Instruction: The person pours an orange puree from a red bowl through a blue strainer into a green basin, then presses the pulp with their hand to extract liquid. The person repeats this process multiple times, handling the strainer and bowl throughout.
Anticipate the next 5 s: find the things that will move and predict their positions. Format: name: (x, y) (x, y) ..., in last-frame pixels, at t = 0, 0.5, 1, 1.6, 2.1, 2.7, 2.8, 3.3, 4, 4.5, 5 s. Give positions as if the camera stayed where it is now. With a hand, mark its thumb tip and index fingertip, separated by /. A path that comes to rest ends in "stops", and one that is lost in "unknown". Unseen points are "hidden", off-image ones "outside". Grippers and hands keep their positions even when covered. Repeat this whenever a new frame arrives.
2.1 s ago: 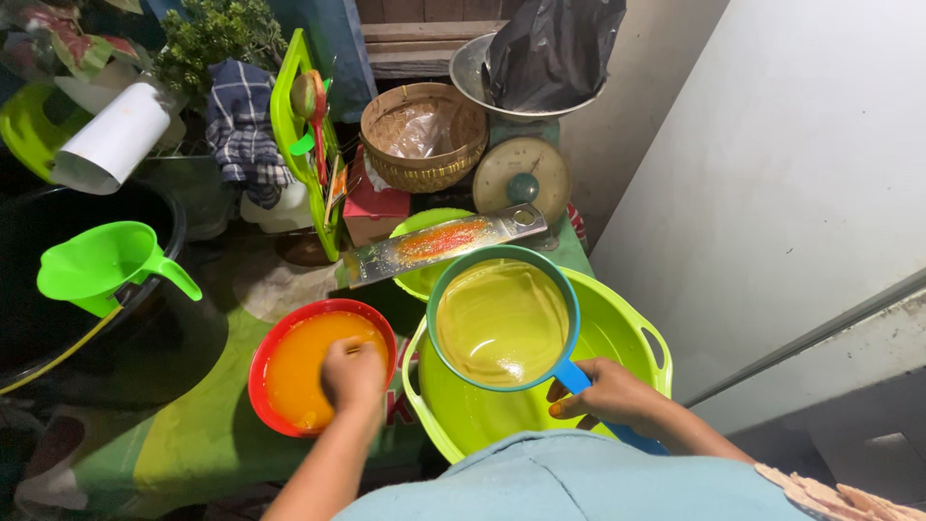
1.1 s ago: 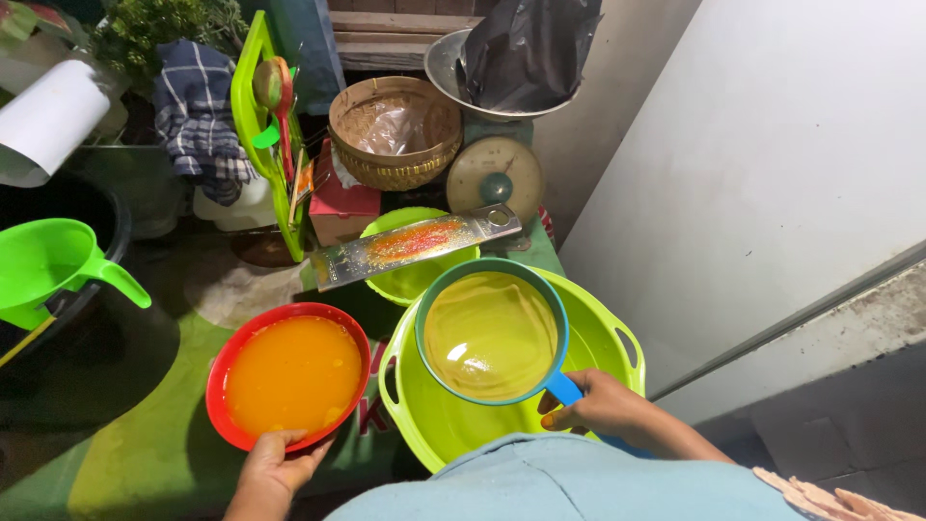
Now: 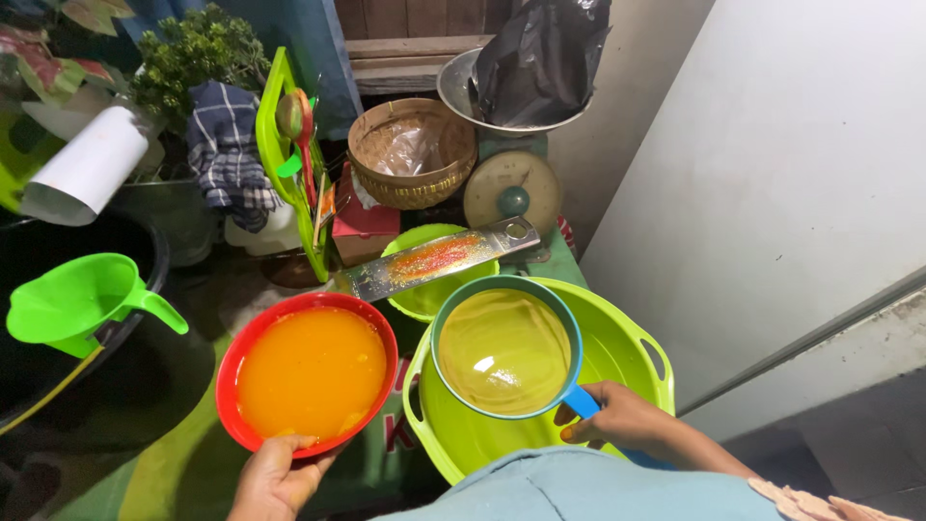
red plastic bowl: (307, 373) (351, 310) (405, 294) (422, 301) (433, 307) (437, 306) (437, 306) (442, 305) (445, 303) stops
blue-handled strainer: (506, 347) (514, 348) (524, 351) (531, 351) (536, 356) stops
left hand: (309, 437)/(307, 416) (342, 379)/(345, 350) (383, 359)/(389, 336) (396, 360)/(398, 342) (401, 362)/(404, 349) (405, 360)/(409, 346) (404, 361)/(408, 346) (407, 361)/(409, 342) (410, 359)/(413, 340) stops

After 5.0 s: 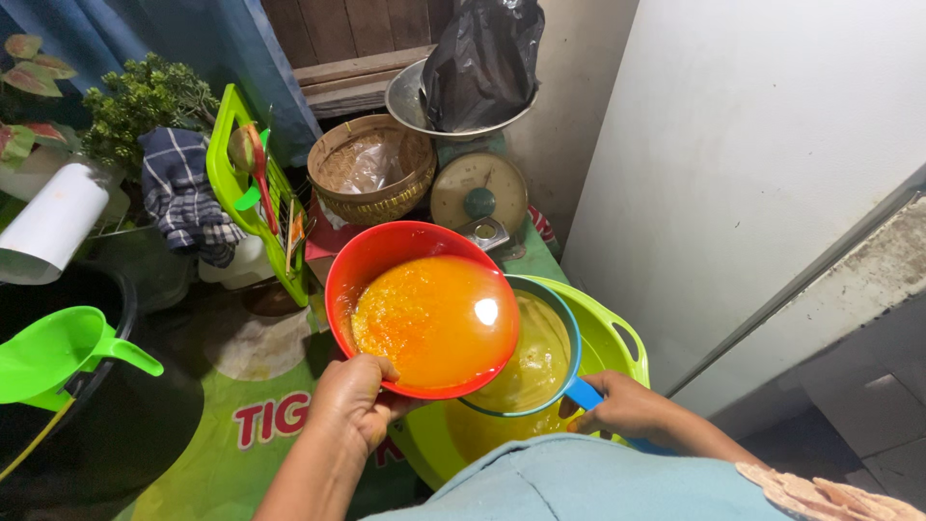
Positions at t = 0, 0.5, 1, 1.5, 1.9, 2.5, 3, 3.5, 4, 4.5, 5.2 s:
red plastic bowl: (422, 310) (422, 310) (423, 309) (425, 307) (425, 306) (425, 302) (411, 301) (410, 313) (416, 317) (449, 335) (477, 341)
blue-handled strainer: (524, 352) (524, 352) (523, 352) (523, 352) (522, 352) (523, 352) (513, 349) (505, 371) (507, 383) (510, 433) (510, 433)
left hand: (393, 368)/(397, 347) (394, 366)/(398, 344) (394, 364)/(398, 345) (394, 364)/(400, 344) (394, 362)/(398, 341) (396, 359)/(404, 343) (387, 358)/(392, 341) (385, 370)/(391, 355) (391, 375)/(395, 357) (425, 392)/(429, 372) (449, 403)/(450, 376)
right hand: (573, 431)/(566, 417) (572, 430)/(566, 418) (572, 430)/(564, 418) (573, 429)/(565, 417) (572, 429)/(565, 418) (570, 428)/(563, 414) (552, 414)/(550, 404) (556, 421)/(552, 414) (545, 424)/(559, 398) (501, 347)/(493, 297) (491, 358)/(462, 356)

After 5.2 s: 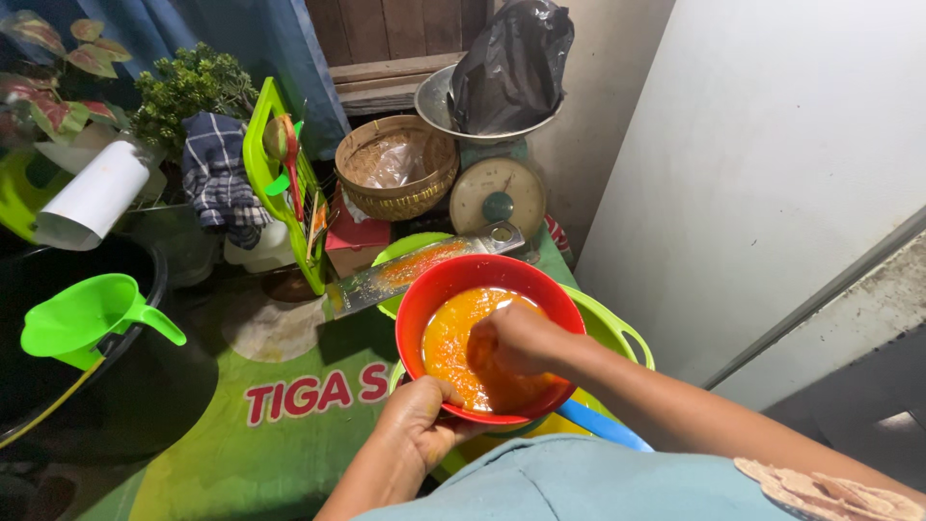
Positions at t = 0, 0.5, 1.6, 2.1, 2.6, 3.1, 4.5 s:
right hand: (502, 356)/(473, 352) (470, 378)/(450, 335) (558, 358)/(540, 358) (491, 377)/(453, 330) (530, 391)/(501, 367) (492, 352)/(465, 337) (508, 320)/(491, 319)

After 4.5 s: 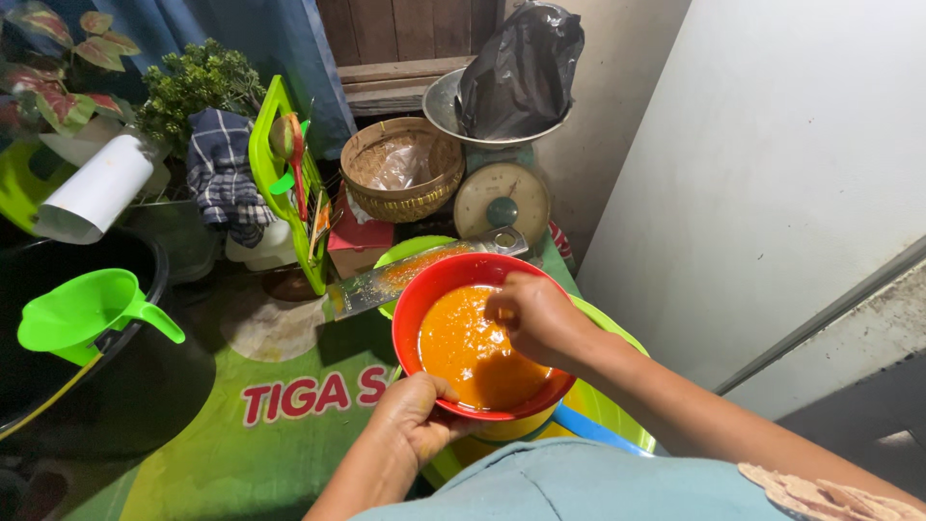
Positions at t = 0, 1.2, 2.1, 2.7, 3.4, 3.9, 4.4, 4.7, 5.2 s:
red plastic bowl: (486, 336) (437, 338) (426, 324) (422, 314) (426, 311) (429, 310) (432, 308) (434, 308) (438, 304)
blue-handled strainer: (514, 427) (523, 397) (522, 364) (518, 356) stops
left hand: (455, 392)/(458, 367) (409, 396)/(414, 375) (397, 381)/(402, 362) (395, 370)/(400, 351) (396, 368)/(399, 349) (399, 365)/(401, 343) (401, 361)/(396, 321) (402, 359)/(389, 318) (407, 347)/(388, 302)
right hand: (509, 324)/(493, 323) (561, 429)/(577, 395) (581, 419)/(569, 389) stops

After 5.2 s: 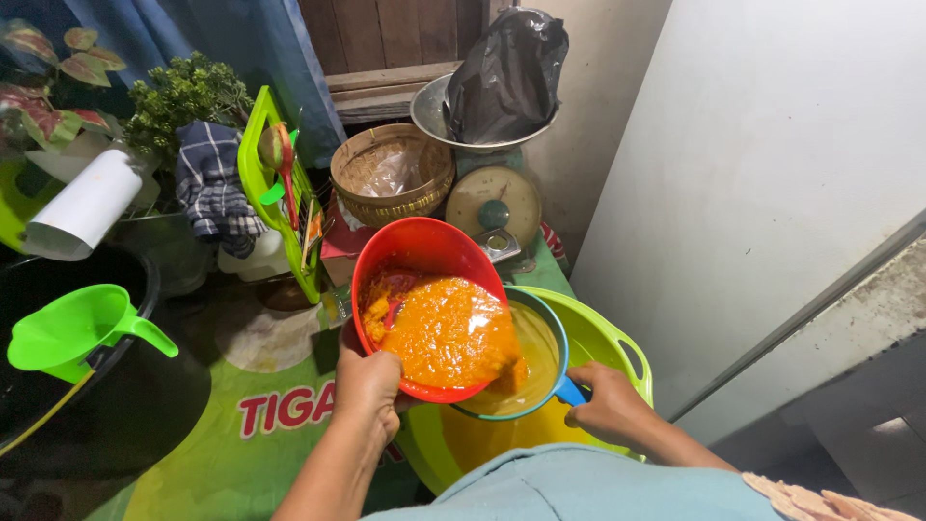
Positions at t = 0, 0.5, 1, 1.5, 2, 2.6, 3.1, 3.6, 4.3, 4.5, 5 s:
red plastic bowl: (431, 310) (435, 305) (443, 304) (450, 302) (488, 293) (514, 294) (522, 281) stops
left hand: (401, 353)/(381, 308) (400, 354)/(370, 300) (408, 347)/(381, 290) (405, 354)/(378, 279) (430, 362)/(419, 269) (442, 349)/(457, 270) (443, 334)/(457, 254) (441, 340)/(459, 260) stops

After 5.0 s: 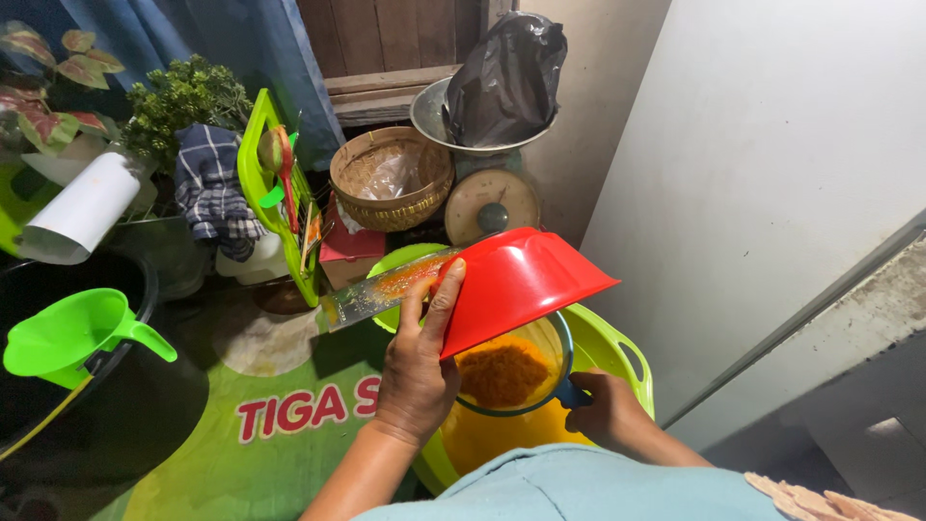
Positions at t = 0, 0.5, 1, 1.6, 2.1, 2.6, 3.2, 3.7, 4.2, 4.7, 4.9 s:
red plastic bowl: (521, 285) (523, 285) (515, 285) (389, 281) (366, 300) (389, 309) (440, 319) (458, 320) (466, 319) stops
blue-handled strainer: (505, 356) (506, 356) (507, 356) (508, 355) (503, 367) (497, 393) (502, 414) stops
left hand: (442, 345)/(458, 263) (446, 342)/(461, 261) (450, 338)/(451, 260) (375, 347)/(369, 319) (370, 361)/(359, 337) (386, 370)/(380, 344) (424, 380)/(425, 356) (439, 381)/(444, 364) stops
right hand: (573, 420)/(566, 394) (574, 421)/(567, 393) (574, 422)/(567, 395) (579, 429)/(572, 397) (577, 428)/(564, 404) (566, 436)/(558, 423) (509, 313)/(495, 294) (483, 330)/(453, 304) (469, 319)/(446, 303) (480, 359)/(459, 363) (460, 333)/(437, 321)

